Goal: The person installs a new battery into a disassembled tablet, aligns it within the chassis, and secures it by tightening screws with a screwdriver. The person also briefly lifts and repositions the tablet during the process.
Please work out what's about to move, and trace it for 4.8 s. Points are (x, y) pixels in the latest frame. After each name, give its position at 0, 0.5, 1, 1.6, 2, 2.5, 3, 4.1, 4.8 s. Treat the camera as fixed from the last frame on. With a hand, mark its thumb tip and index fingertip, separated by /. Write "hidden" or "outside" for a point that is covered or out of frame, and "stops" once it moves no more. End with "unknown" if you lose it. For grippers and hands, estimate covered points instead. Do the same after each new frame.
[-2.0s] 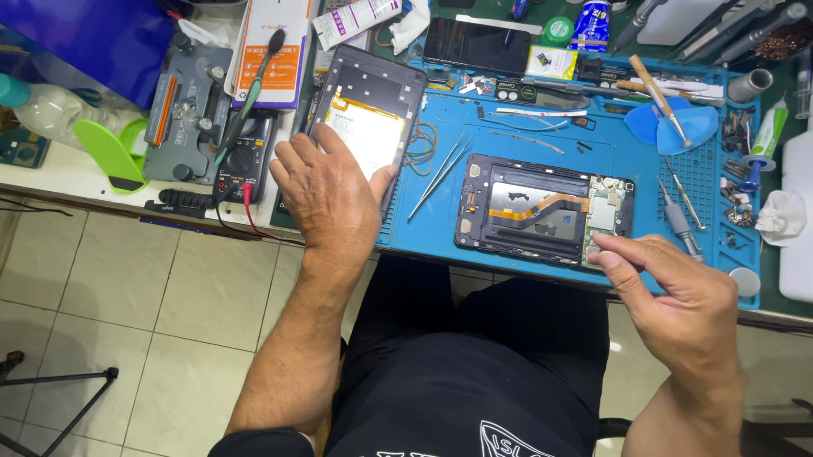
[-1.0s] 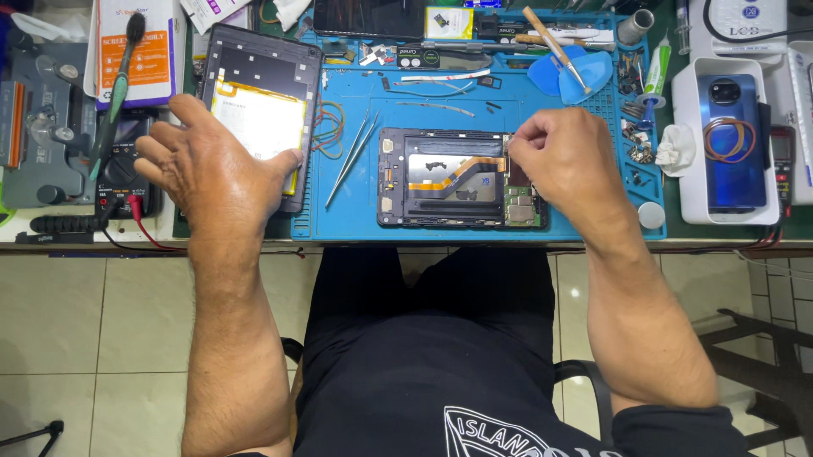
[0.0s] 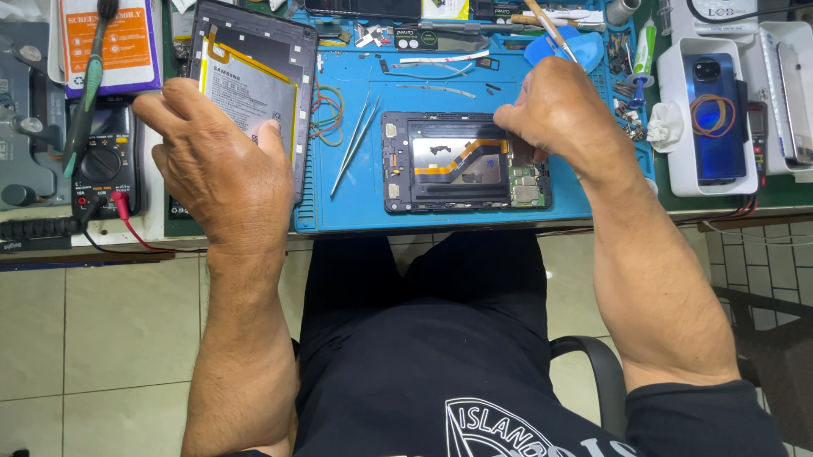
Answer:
silver Samsung battery with yellow edges: (246, 108) (248, 103) (229, 91) (299, 91) (398, 123) (469, 147) (478, 130) (462, 158) (465, 158)
left hand: (270, 125)/(196, 96) (270, 122)/(202, 97) (214, 103)/(173, 78) (271, 90)/(246, 65) (379, 99)/(379, 88) (476, 122)/(479, 106) (458, 193)/(472, 91) (443, 201)/(455, 138) (448, 200)/(460, 136)
right hand: (501, 118)/(520, 128) (507, 118)/(510, 128) (490, 131)/(502, 137) (484, 133)/(492, 140) (569, 149)/(574, 145) (524, 137)/(511, 128) (522, 120)/(512, 120) (563, 152)/(561, 143) (542, 134)/(527, 121)

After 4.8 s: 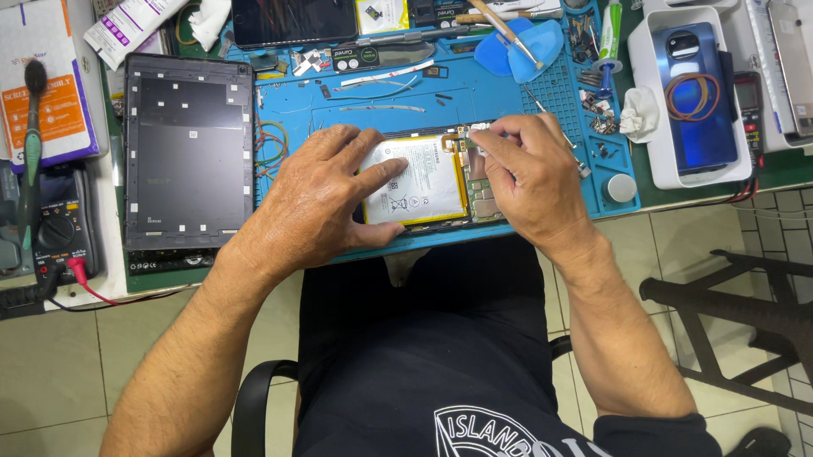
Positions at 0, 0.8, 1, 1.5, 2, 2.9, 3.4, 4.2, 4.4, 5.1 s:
right hand: (494, 145)/(475, 134) (487, 141)/(470, 131) (486, 146)/(468, 134) (491, 155)/(470, 131) (478, 154)/(467, 137) (484, 149)/(466, 137) (483, 153)/(467, 139) (484, 155)/(469, 146) (484, 155)/(470, 146) (487, 147)/(465, 148)

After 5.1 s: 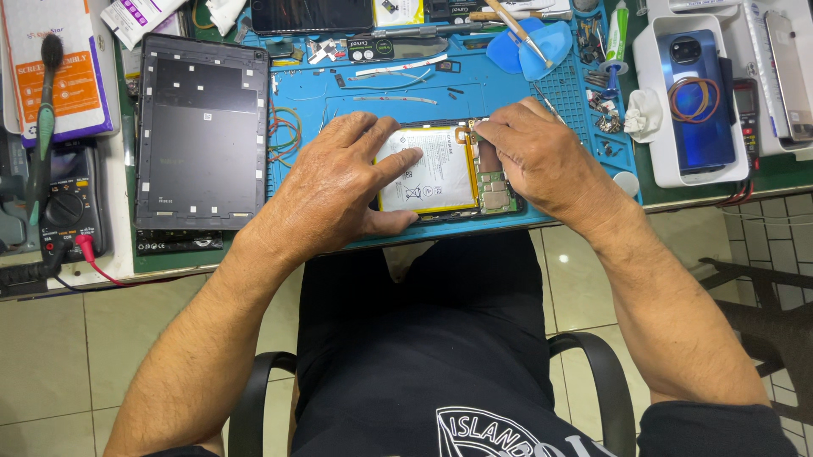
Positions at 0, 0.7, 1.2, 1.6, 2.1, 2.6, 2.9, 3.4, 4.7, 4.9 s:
right hand: (499, 139)/(478, 139) (477, 146)/(490, 135) (484, 128)/(483, 136) (488, 123)/(488, 135) (486, 137)/(479, 132) (491, 144)/(478, 136) (490, 144)/(491, 142) (494, 135)/(496, 144) (487, 154)/(482, 135) (497, 142)/(492, 147)

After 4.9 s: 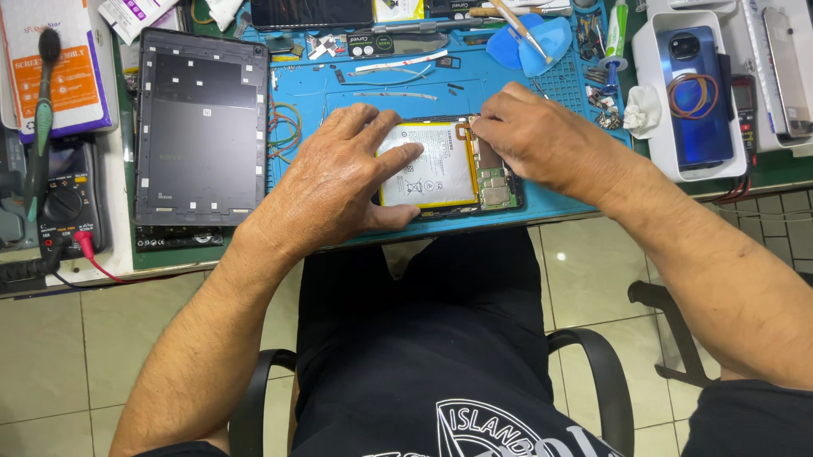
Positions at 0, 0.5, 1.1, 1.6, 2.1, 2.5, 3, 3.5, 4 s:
silver Samsung battery with yellow edges: (426, 164) (425, 165) (423, 166) (423, 164) (407, 156) (399, 155) (392, 149) (391, 139) (417, 140)
open tablet chassis with circuit board: (440, 166) (439, 166) (437, 167) (439, 163) (435, 152) (429, 143) (412, 132) (412, 103) (432, 96)
left hand: (414, 212)/(415, 148) (410, 213)/(414, 147) (412, 214)/(415, 149) (408, 213)/(411, 150) (378, 208)/(418, 131) (390, 230)/(413, 107) (397, 226)/(374, 91) (434, 187)/(317, 106) (376, 164)/(320, 112)
right hand: (497, 137)/(492, 142) (502, 145)/(484, 133) (508, 177)/(526, 139) (512, 165)/(528, 139) (507, 152)/(520, 122) (492, 138)/(511, 101) (464, 148)/(473, 66) (478, 116)/(472, 61) (516, 82)/(521, 6)

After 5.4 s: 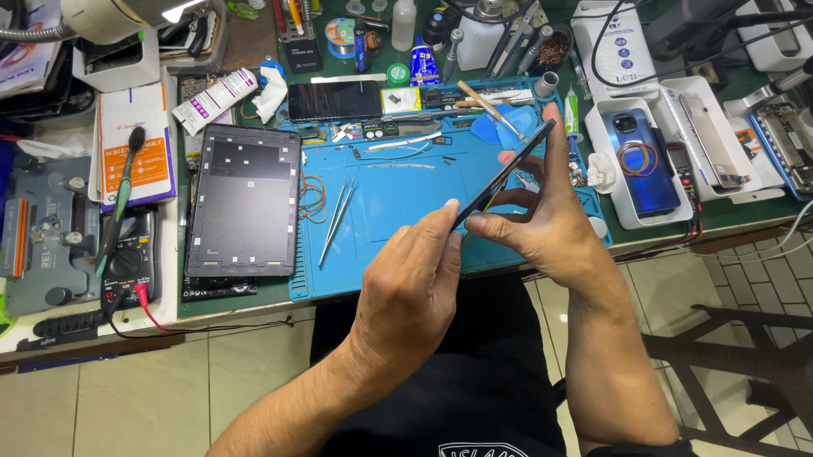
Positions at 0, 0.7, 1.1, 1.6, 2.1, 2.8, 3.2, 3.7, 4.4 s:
silver Samsung battery with yellow edges: (486, 203) (466, 187) (466, 190) (453, 192) (445, 188) (444, 202) (432, 221) stops
open tablet chassis with circuit board: (495, 184) (477, 159) (479, 163) (461, 168) (458, 167) (458, 195) (444, 219) stops
left hand: (455, 238)/(451, 202) (429, 205)/(434, 167) (436, 209)/(448, 189) (463, 247)/(418, 157) (452, 242)/(400, 154) (435, 263)/(429, 159) (423, 272)/(427, 179) stops
right hand: (475, 223)/(554, 107) (458, 181)/(534, 90) (472, 192)/(528, 116) (478, 195)/(532, 121) (503, 174)/(529, 126) (514, 208)/(507, 198) (499, 235)/(502, 215) (502, 247)/(504, 218) (466, 237)/(467, 249)

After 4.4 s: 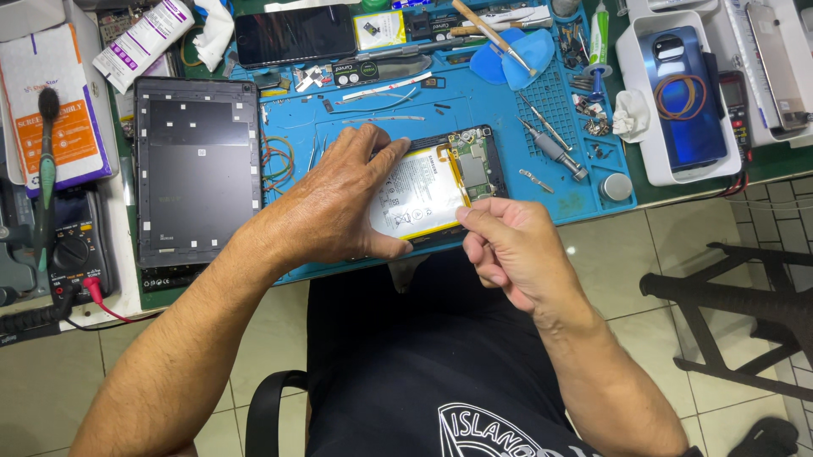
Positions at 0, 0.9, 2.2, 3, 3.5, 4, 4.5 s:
left hand: (404, 256)/(409, 141) (395, 250)/(380, 148) (400, 245)/(359, 158) (394, 252)/(376, 160) (393, 253)/(375, 156) stops
right hand: (458, 211)/(460, 223) (458, 205)/(457, 215) (460, 204)/(458, 213) (485, 212)/(470, 227) (483, 150)/(467, 136) (475, 166)/(456, 146) (479, 161)/(456, 147)

